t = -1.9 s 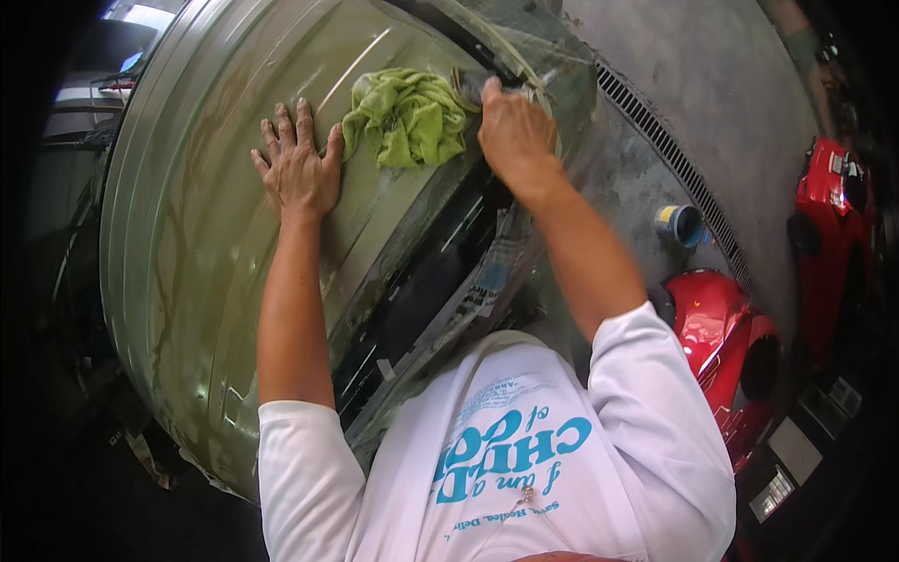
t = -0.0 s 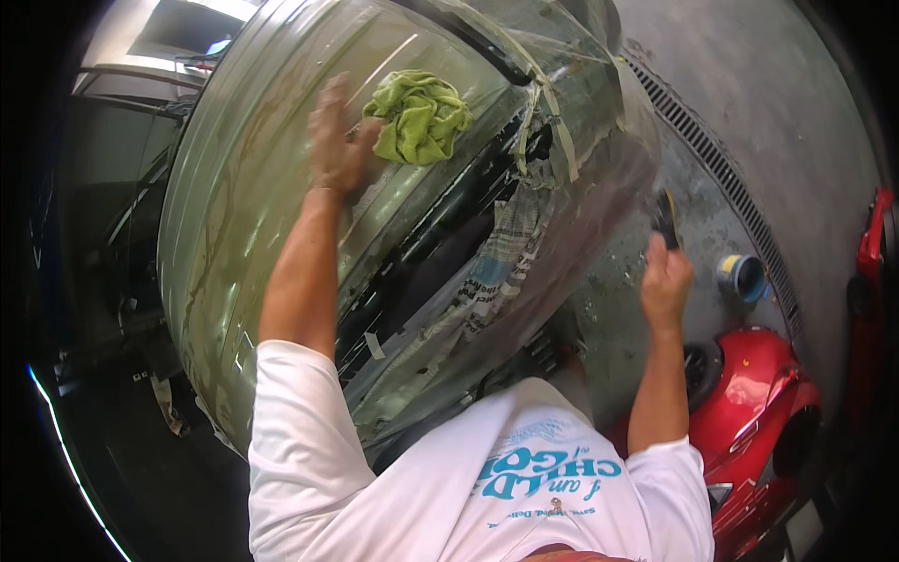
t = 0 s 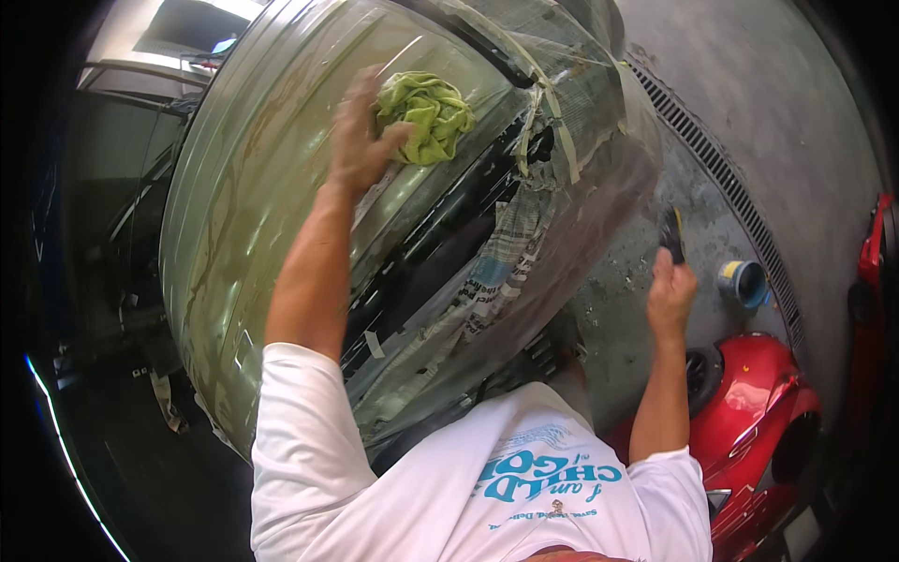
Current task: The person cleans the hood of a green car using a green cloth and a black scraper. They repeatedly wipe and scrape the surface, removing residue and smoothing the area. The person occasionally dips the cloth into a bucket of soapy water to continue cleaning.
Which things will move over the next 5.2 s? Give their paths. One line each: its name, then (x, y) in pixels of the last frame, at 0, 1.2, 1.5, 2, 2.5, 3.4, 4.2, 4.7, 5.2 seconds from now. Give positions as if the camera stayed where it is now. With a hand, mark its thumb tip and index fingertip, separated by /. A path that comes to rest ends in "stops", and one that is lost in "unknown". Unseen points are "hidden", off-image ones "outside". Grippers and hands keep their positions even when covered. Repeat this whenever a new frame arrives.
green cloth: (424, 117) (473, 129) (377, 214) (507, 85) (376, 33) (368, 117) stops
black scraper: (671, 235) (669, 284) (670, 280) (688, 312) (695, 325) (682, 322) (443, 119) (462, 88) (503, 86)
left hand: (407, 121)/(378, 74) (469, 149)/(464, 123) (377, 229)/(363, 208) (499, 90)/(482, 82) (398, 43)/(366, 33) (503, 90)/(466, 53) (475, 112)/(479, 130) (471, 109)/(467, 108) (506, 90)/(488, 89)
right hand: (661, 243)/(655, 264) (661, 295)/(657, 307) (665, 291)/(661, 299) (681, 322)/(676, 339) (689, 332)/(679, 352) (675, 329)/(670, 346) (480, 169)/(471, 124) (550, 101)/(565, 75) (544, 106)/(559, 81)

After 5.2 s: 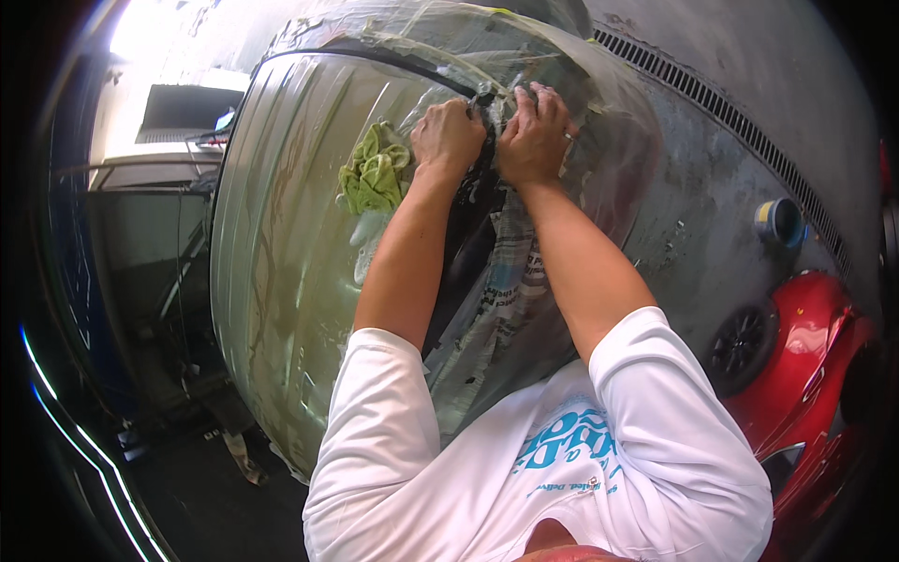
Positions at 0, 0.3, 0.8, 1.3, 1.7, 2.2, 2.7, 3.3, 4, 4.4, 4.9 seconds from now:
black scraper: (473, 110) (460, 117) (424, 127) (463, 119) (469, 119) (474, 134) (479, 124) (477, 125) (478, 118) (474, 126) (478, 110)
left hand: (476, 113)/(462, 117) (470, 120)/(458, 116) (432, 111)/(436, 112) (479, 122)/(454, 120) (472, 126)/(456, 122) (469, 130)/(461, 128) stops

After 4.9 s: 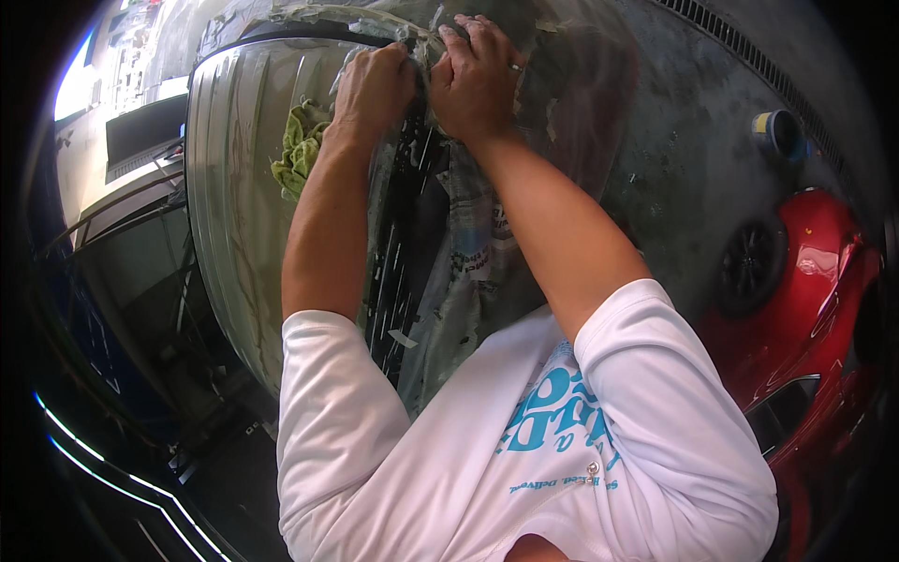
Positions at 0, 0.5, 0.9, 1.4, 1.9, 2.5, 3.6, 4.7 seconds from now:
black scraper: (410, 56) (406, 79) (378, 67) (404, 46) (402, 82) (407, 81) (408, 60) (398, 86)
left hand: (405, 76)/(399, 75) (407, 77)/(401, 74) (394, 65)/(387, 62) (406, 54)/(394, 56) (403, 78)/(395, 81) (401, 76)/(393, 79) (406, 70)/(395, 73) (402, 81)/(394, 83)

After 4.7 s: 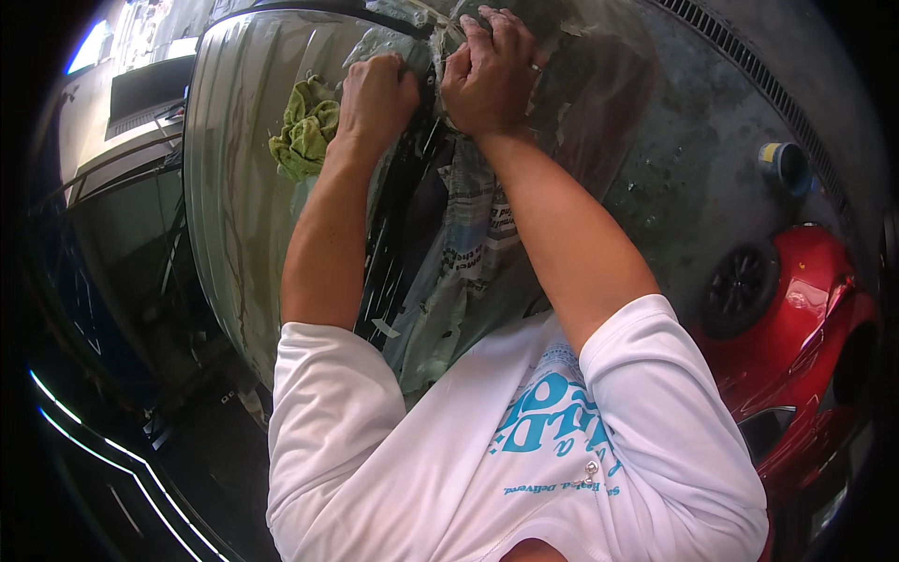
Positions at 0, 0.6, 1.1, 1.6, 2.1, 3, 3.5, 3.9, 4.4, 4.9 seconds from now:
black scraper: (407, 70) (418, 58) (381, 78) (423, 32) (415, 64) (408, 62) (415, 38) (406, 47) (395, 56) (410, 34)
left hand: (412, 65)/(404, 66) (419, 57)/(407, 58) (394, 78)/(382, 77) (423, 48)/(414, 44) (413, 72)/(414, 66) (413, 73)/(406, 68) (421, 34)/(408, 40) (413, 46)/(397, 55) (405, 51)/(393, 59) (413, 32)/(397, 42)

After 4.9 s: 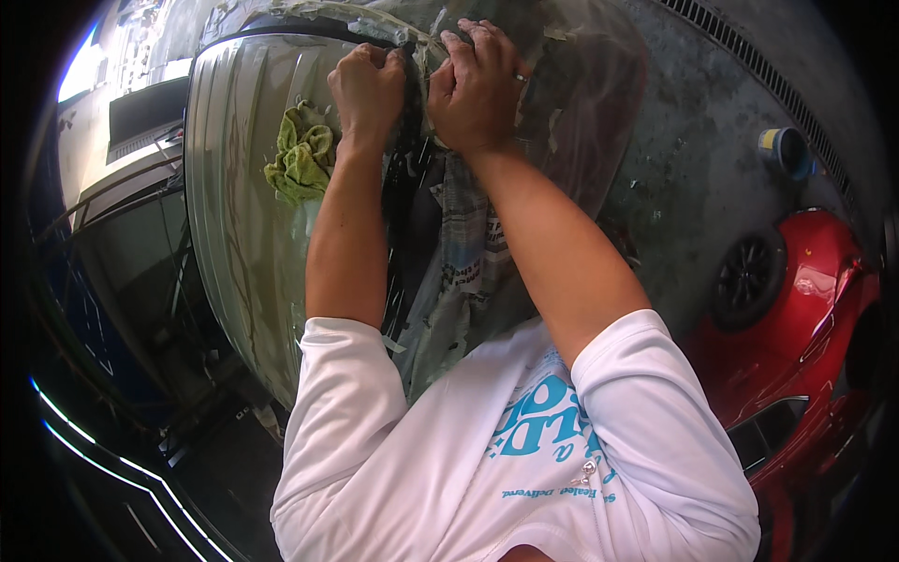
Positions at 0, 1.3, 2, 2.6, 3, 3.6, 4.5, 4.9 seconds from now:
black scraper: (393, 58) (364, 150) (358, 182) stops
left hand: (397, 55)/(383, 66) (377, 154)/(351, 136) (278, 45)/(265, 39) (349, 57)/(331, 37) (310, 51)/(298, 37) (364, 73)/(350, 45) (409, 105)/(391, 64) (397, 76)/(368, 50)
right hand: (443, 70)/(445, 39) (451, 72)/(448, 43) (466, 75)/(457, 45) (462, 71)/(454, 42) (462, 74)/(456, 46) (460, 70)/(454, 43) stops

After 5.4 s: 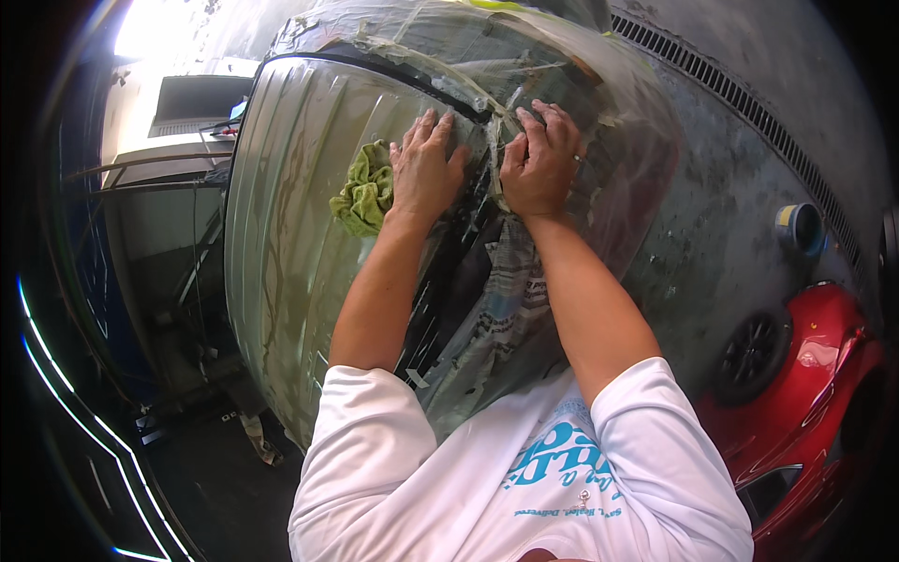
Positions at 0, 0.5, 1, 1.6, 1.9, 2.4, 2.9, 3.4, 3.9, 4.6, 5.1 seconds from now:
black scraper: (423, 224) (423, 224) (423, 224) (416, 244) (354, 257) (510, 297) (647, 317) (731, 331) (615, 195) (514, 90) (502, 104)
left hand: (466, 150)/(445, 115) (472, 129)/(439, 104) (427, 221)/(422, 183) (412, 246)/(413, 227) (356, 253)/(352, 245) (509, 291)/(502, 273) (500, 237)/(466, 192) (371, 293)/(353, 271) (422, 248)/(371, 218) stops
right hand: (520, 137)/(520, 113) (520, 138)/(519, 114) (521, 136)/(519, 113) (528, 129)/(526, 107) (533, 122)/(529, 103) (531, 303)/(524, 260) (638, 316)/(654, 286) (726, 325)/(733, 313) (605, 201)/(614, 174) (512, 99)/(531, 91) (503, 111)/(526, 96)

